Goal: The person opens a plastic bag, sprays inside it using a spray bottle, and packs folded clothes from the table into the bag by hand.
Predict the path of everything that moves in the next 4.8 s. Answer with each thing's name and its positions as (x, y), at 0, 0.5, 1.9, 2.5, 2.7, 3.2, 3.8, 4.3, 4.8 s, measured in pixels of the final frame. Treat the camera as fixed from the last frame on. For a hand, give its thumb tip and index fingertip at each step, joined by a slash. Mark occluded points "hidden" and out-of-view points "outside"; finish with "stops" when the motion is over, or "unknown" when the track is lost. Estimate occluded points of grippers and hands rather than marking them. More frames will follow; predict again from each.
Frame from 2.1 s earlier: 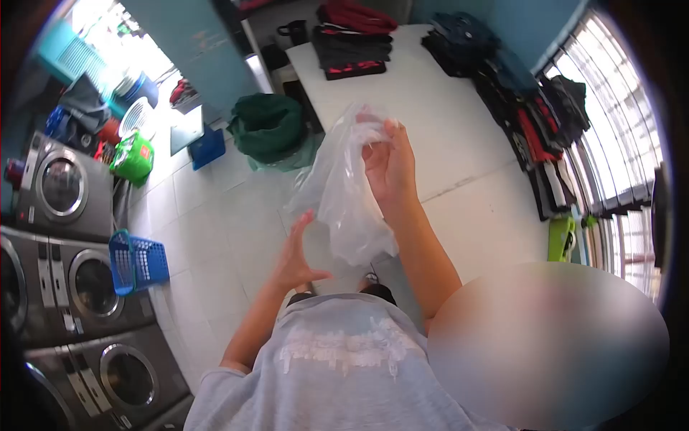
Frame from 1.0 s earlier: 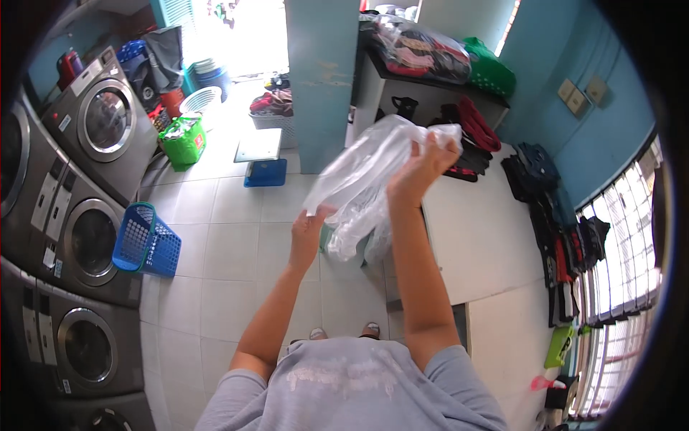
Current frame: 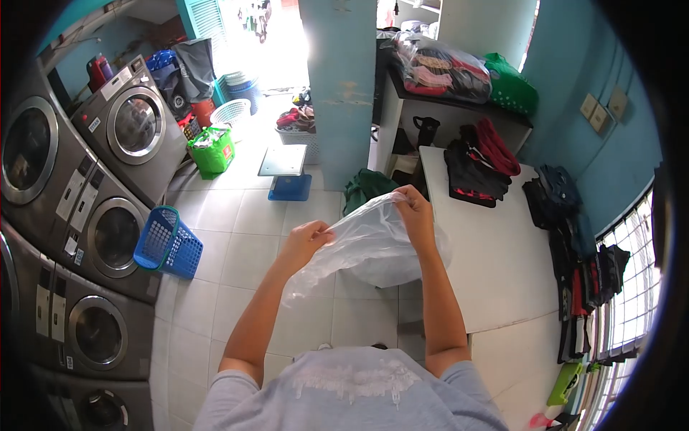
large translucent plastic bag: (371, 246) (372, 251) (333, 302) (318, 279) (311, 286) (219, 194) (273, 187) (316, 241) (321, 247)
left hand: (332, 236)/(330, 233) (336, 253)/(334, 252) (324, 283)/(309, 244) (227, 239)/(226, 235) (231, 239)/(231, 244) (212, 304)/(203, 300) (127, 208)/(128, 200) (192, 295)/(182, 266) (273, 281)/(262, 244)
right hand: (396, 196)/(395, 197) (401, 198)/(413, 188) (336, 232)/(341, 232) (414, 231)/(413, 233) (375, 200)/(376, 204) (340, 273)/(335, 261) (406, 127)/(407, 114) (509, 250)/(513, 217) (401, 298)/(403, 285)

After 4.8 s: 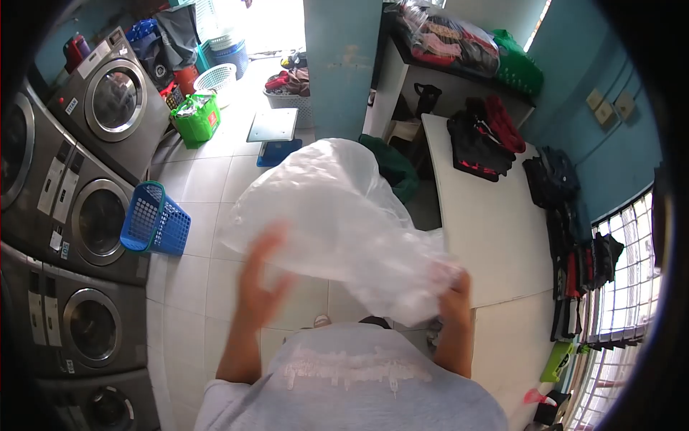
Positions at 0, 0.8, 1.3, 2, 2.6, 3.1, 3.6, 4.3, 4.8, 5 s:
large translucent plastic bag: (339, 226) (448, 281) (457, 293) (445, 196) (432, 199) (430, 231) (467, 245) (454, 224) stops
dark green fabric bag: (392, 168) (392, 168) (392, 168) (392, 168) (392, 168) (379, 166) (385, 169) (383, 162) (381, 176) (381, 176)
left hand: (294, 274)/(280, 232) (386, 215)/(382, 220) (388, 261)/(391, 258) (378, 153)/(380, 145) (367, 133)/(369, 126) (367, 142)/(350, 133) (377, 156)/(376, 148) (368, 154)/(360, 148) (385, 155)/(387, 142) (402, 191)/(411, 182)
right hand: (428, 282)/(430, 268) (578, 294)/(583, 294) (567, 276)/(571, 270) (519, 115)/(508, 105) (379, 137)/(377, 131) (384, 167)/(380, 168) (366, 184)/(370, 183) (411, 87)/(396, 87) (550, 124)/(533, 85) (556, 214)/(542, 186)

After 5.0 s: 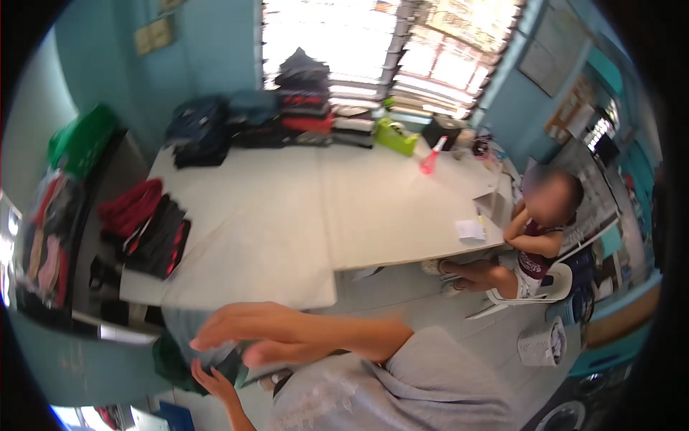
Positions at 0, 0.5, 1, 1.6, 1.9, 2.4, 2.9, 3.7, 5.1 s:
large translucent plastic bag: (248, 275) (248, 275) (248, 275) (248, 275) (248, 275) (241, 286) (209, 300) (214, 272) (213, 256)
pink spray bottle: (431, 159) (431, 159) (431, 159) (430, 163) (424, 157) (327, 191) (232, 291) (252, 286) (247, 272)
left hand: (210, 371)/(198, 361) (301, 332)/(306, 329) (324, 258)/(329, 253) (280, 281)/(271, 273) (273, 229)/(257, 229) (227, 290)/(208, 263) (213, 345)/(187, 322) (195, 310)/(164, 268) (180, 273)/(164, 242)
right hand: (251, 362)/(202, 344) (372, 238)/(361, 238) (435, 181)/(438, 176) (426, 148)/(438, 147) (421, 141)/(429, 138) (321, 185)/(309, 167) (230, 302)/(212, 299) (250, 297)/(234, 296) (250, 278)/(233, 275)

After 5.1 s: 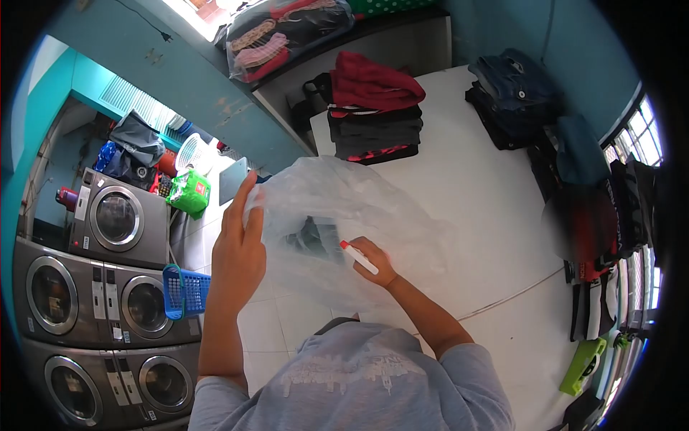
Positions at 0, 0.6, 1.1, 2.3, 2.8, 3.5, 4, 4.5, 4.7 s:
large translucent plastic bag: (344, 226) (339, 227) (340, 227) (340, 228) (345, 233) (379, 258) (383, 251) (358, 238) (350, 235)
pink spray bottle: (364, 259) (363, 258) (364, 258) (374, 264) (386, 269) (457, 334) (557, 419) (557, 413) (558, 408)
left hand: (248, 233)/(262, 200) (241, 239)/(251, 213) (243, 241)/(252, 209) (257, 235)/(260, 197) (260, 237)/(271, 214) (307, 209)/(300, 168) (303, 208)/(312, 166) (304, 204)/(308, 172) (285, 219)/(292, 178)
right hand: (356, 264)/(350, 246) (354, 262)/(350, 241) (354, 263)/(349, 243) (355, 268)/(355, 253) (368, 270)/(369, 255) (458, 331)/(474, 319) (560, 418)/(566, 425) (559, 415)/(559, 419) (562, 395)/(569, 391)

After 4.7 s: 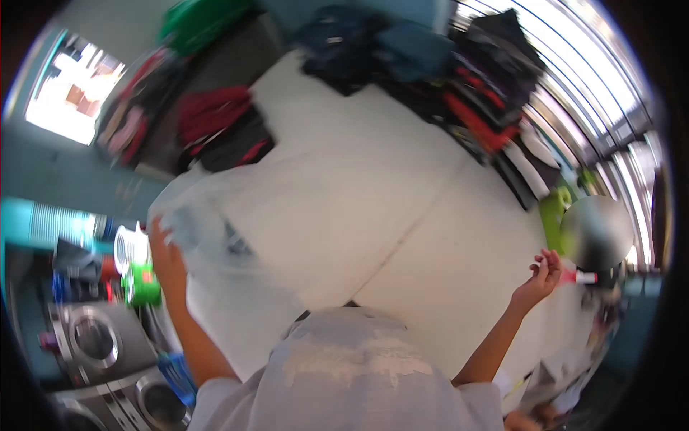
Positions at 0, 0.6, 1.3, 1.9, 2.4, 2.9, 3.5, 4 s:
large translucent plastic bag: (231, 237) (157, 286) (154, 273) (168, 247) (175, 249) (169, 240) (185, 229) (207, 232)
left hand: (171, 249)/(158, 216) (157, 279)/(132, 253) (130, 292)/(103, 273) (118, 274)/(113, 267) (167, 265)/(163, 255) (171, 256)/(168, 242) (184, 247)/(175, 236) (175, 238)/(183, 234)
right hand: (546, 260)/(550, 251) (112, 384)/(109, 377) (197, 274)/(195, 258) (190, 271)/(186, 265) (144, 264)/(149, 257) (140, 199)/(146, 193) (196, 220)/(191, 205) (238, 210)/(244, 203)

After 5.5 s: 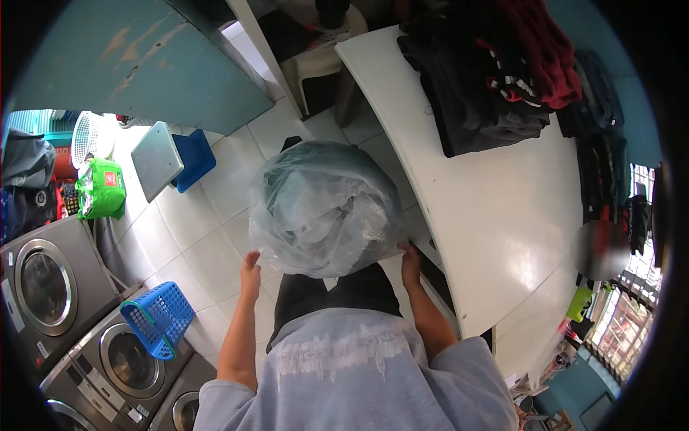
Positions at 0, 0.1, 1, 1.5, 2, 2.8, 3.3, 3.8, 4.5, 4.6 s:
large translucent plastic bag: (326, 210) (326, 206) (315, 206) (310, 206) (306, 201) (310, 197) (316, 208) stops
left hand: (257, 263)/(256, 256) (236, 251)/(232, 242) (305, 248)/(310, 233) (325, 266)/(304, 249) (291, 219)/(290, 198) (317, 237)/(316, 235) (314, 233)/(319, 217) (505, 248)/(503, 233) (579, 62)/(542, 10) (571, 44)/outside
right hand: (402, 254)/(401, 245) (407, 247)/(406, 236) (336, 233)/(328, 222) (301, 181)/(305, 175) (322, 201)/(318, 195) (308, 212)/(306, 201) unknown

